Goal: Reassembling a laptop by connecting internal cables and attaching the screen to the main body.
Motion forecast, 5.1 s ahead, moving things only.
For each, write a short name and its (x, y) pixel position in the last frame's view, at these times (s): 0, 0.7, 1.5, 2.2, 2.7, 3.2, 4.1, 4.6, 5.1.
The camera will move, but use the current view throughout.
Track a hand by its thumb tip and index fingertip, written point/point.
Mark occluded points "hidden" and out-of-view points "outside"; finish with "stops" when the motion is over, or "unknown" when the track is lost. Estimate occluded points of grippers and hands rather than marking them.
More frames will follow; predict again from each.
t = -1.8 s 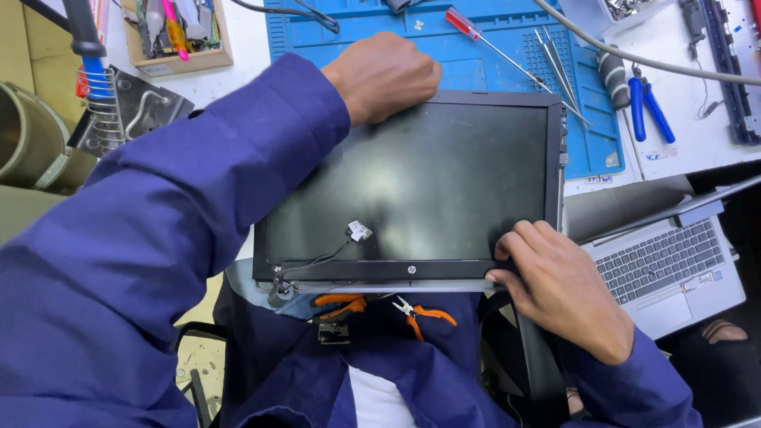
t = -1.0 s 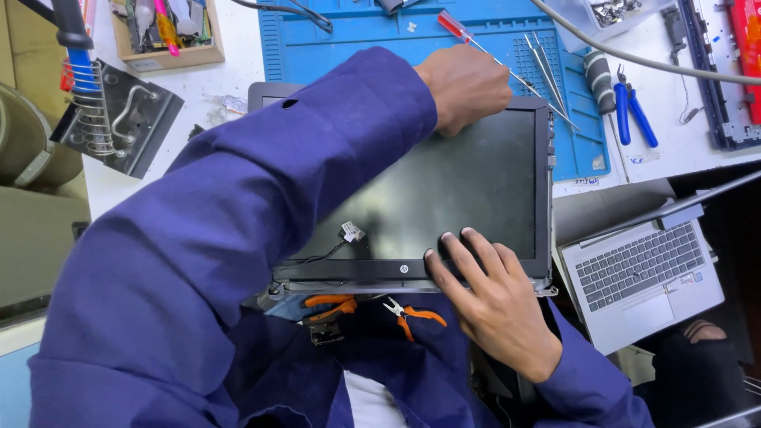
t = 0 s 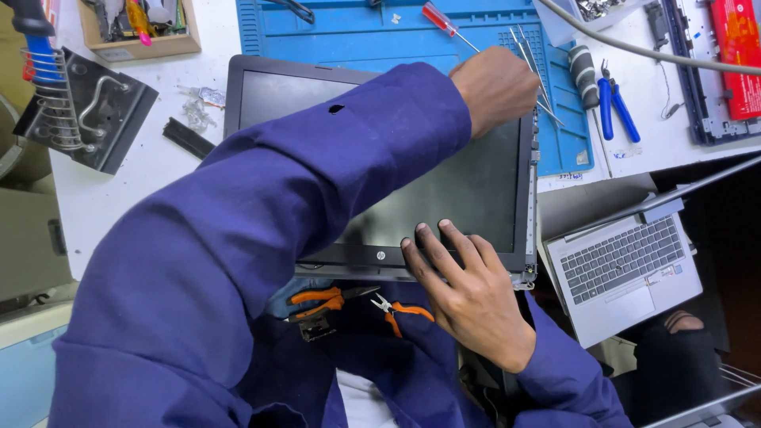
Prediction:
plain black L-shaped bezel strip: (309, 70) (258, 66) (439, 92) (445, 93) (451, 96) (476, 86) (393, 65) (347, 82) (312, 70)
left hand: (493, 79)/(485, 108) (426, 85)/(431, 100) (368, 76)/(373, 84) (390, 88)/(392, 84) (403, 88)/(408, 87) (408, 78)/(414, 91) (320, 77)/(337, 59) (267, 66)/(279, 79) (229, 88)/(264, 31)
right hand: (418, 272)/(407, 243) (435, 272)/(408, 245) (439, 272)/(408, 245) (439, 274)/(409, 247) (438, 276)/(407, 248) (438, 273)/(407, 247) (442, 276)/(408, 248) (444, 280)/(406, 249) (439, 282)/(421, 248)

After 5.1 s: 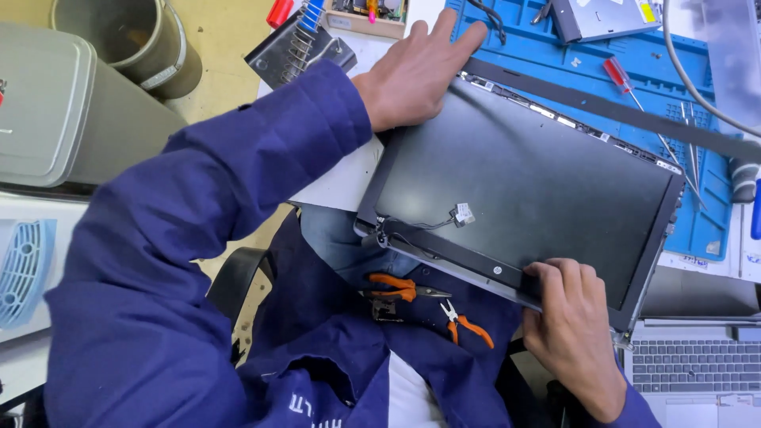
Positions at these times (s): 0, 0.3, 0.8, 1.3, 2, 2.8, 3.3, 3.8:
laptop screen assembly: (521, 200) (510, 193) (507, 188) (510, 189) (516, 183) (516, 183) (515, 176) (508, 180)
plain black L-shaped bezel strip: (517, 82) (494, 81) (477, 70) (480, 70) (577, 45) outside outside outside
left hand: (417, 75)/(475, 38) (425, 69)/(442, 56) (422, 108)/(445, 31) (410, 127)/(431, 56) (479, 127)/(523, 82) (466, 152)/(481, 77) (441, 239)/(460, 232) (460, 254)/(459, 234)
right hand: (536, 310)/(532, 271) (528, 311)/(532, 279) (526, 307)/(527, 269) (528, 306)/(527, 265) (557, 272)/(595, 259) outside (757, 115)/outside (536, 326)/(562, 278)

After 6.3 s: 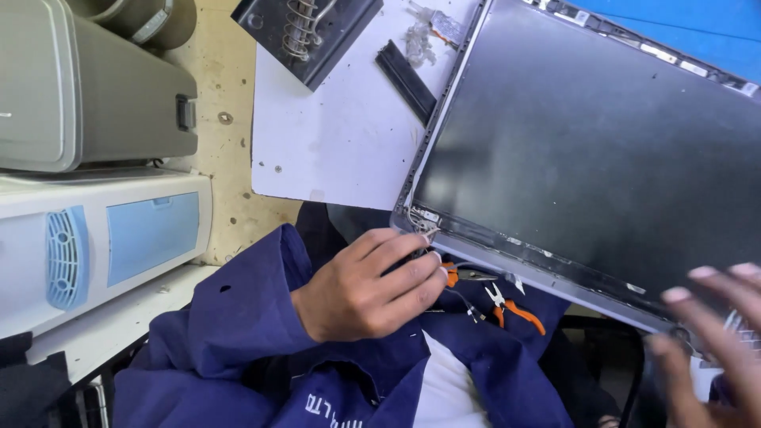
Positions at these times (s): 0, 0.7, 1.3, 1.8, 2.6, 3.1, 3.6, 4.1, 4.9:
laptop screen assembly: (601, 160) (562, 131) (547, 130) (549, 133) (548, 135) (552, 134) (550, 139) (545, 136) (501, 161)
display cable with grey hinge cover: (452, 291) (440, 255) (435, 245) (436, 252) (442, 225) (445, 224) (443, 227) (441, 234) (433, 192)
left hand: (447, 275)/(438, 273) (422, 261)/(411, 197) (390, 204)/(401, 196) (391, 211)/(397, 213) (389, 215)/(389, 224) (404, 216)/(406, 214) (408, 209)/(405, 210) (409, 211)/(408, 206) (406, 193)/(412, 204)
right hand: (664, 332)/(674, 296) (515, 286)/(525, 272) (522, 283)/(528, 275) (519, 290)/(527, 277) (519, 296)/(522, 275) (524, 287)/(526, 276) (523, 293)/(528, 276) (522, 280)/(542, 283) (476, 303)/(475, 298)

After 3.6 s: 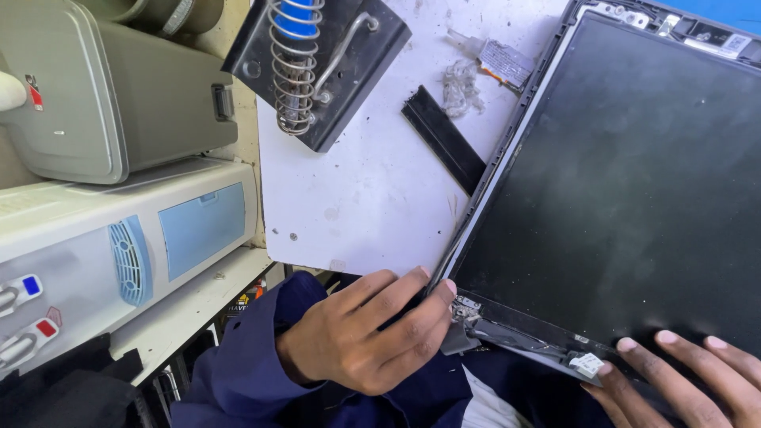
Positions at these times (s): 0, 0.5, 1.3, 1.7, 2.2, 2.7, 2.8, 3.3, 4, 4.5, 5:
laptop screen assembly: (654, 208) (647, 205) (580, 265) (577, 264) (594, 254) (534, 292) (537, 296) (558, 304) (737, 340) (744, 333) (674, 343)
display cable with grey hinge cover: (493, 339) (489, 352) (469, 308) (479, 299) (497, 293) (499, 289) (503, 290) (508, 282) (518, 302) (522, 296) (511, 296)
left hand: (448, 318)/(445, 311) (449, 319)/(449, 307) (445, 316)/(453, 319) (436, 305)/(455, 310) (459, 281)/(453, 309) (469, 288)/(457, 301) (477, 285)/(454, 300) (482, 283)/(458, 292) (469, 317)/(464, 319) (467, 313)/(464, 315) (461, 302)/(457, 302)
right hand: (592, 374)/(601, 362) (592, 362)/(620, 375) (531, 403)/(530, 396) (543, 381)/(540, 343) (634, 390)/(623, 361) outside outside (514, 354)/(498, 327) outside outside outside

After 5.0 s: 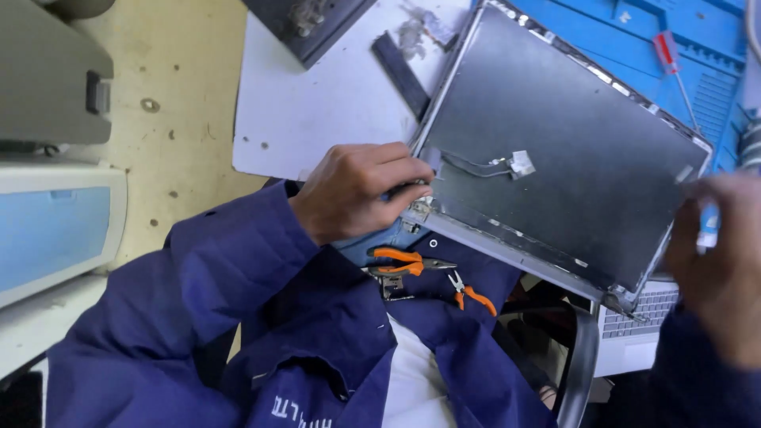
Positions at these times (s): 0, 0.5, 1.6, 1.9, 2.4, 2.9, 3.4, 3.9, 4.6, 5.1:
laptop screen assembly: (559, 160) (553, 168) (480, 108) (478, 108) (480, 115) (489, 121) (481, 120) (485, 117) (492, 122) (519, 149)
metal tweezers: hidden hidden (376, 143) (375, 148) (389, 163) (394, 144) (387, 153) (401, 150) (443, 161) (492, 202)
display cable with grey hinge cover: (466, 166) (463, 163) (446, 149) (446, 149) (448, 151) (451, 149) (451, 149) (452, 147) (456, 147) (470, 151)
left hand: (428, 186)/(429, 179) (430, 187)/(430, 179) (420, 160)/(422, 170) (419, 161)/(420, 169) (414, 160)/(421, 168) (411, 165)/(425, 166) (415, 162)/(426, 165) (412, 156)/(428, 161) (420, 157)/(435, 160) (433, 182)/(444, 166)
right hand: (650, 234)/(643, 225) (299, 398)/(287, 362) (435, 193)/(463, 197) (430, 197)/(459, 197) (436, 192)/(449, 199) (444, 197)/(472, 193) (436, 191)/(460, 193) (452, 195)/(471, 197) (495, 213)/(510, 218) (508, 262)/(520, 247)

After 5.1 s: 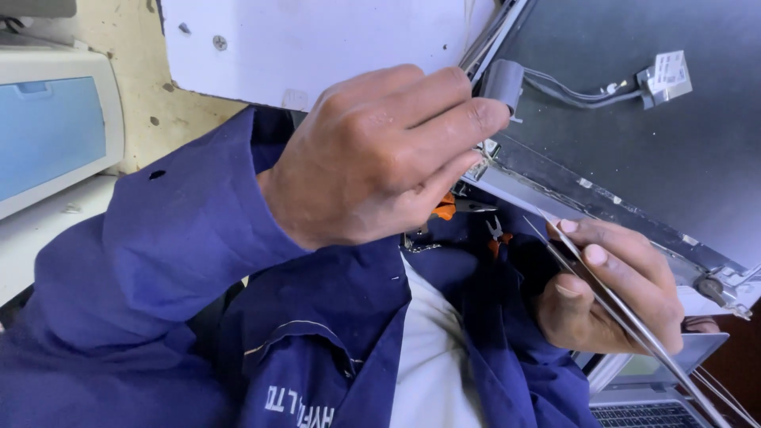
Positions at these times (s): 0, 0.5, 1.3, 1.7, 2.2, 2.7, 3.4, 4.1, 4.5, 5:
laptop screen assembly: (660, 101) (666, 122) (742, 115) (738, 120) (723, 123) (717, 124) (721, 126) (760, 121) outside outside
metal tweezers: (624, 315) (576, 265) (621, 310) (627, 316) (632, 311) (630, 309) (624, 309) (613, 300) (636, 310) (686, 326)
display cable with grey hinge cover: (553, 93) (551, 91) (575, 142) (584, 146) (607, 138) (599, 139) (591, 143) (585, 130) (585, 130) hidden
left hand: (475, 140)/(500, 121) (431, 118)/(510, 120) (446, 188)/(528, 198) (467, 190)/(445, 206) (481, 199)/(489, 194) (482, 188)/(483, 196) (476, 186)/(473, 205) (494, 241)/(466, 223) outside outside
right hand: (574, 286)/(597, 257) (544, 248)/(570, 232) (612, 280)/(621, 279) (611, 278)/(628, 281) (616, 276)/(629, 280) (613, 282)/(629, 279) (605, 275)/(621, 279) (609, 259)/(599, 257) (651, 282)/(625, 261) (654, 343)/(683, 338)

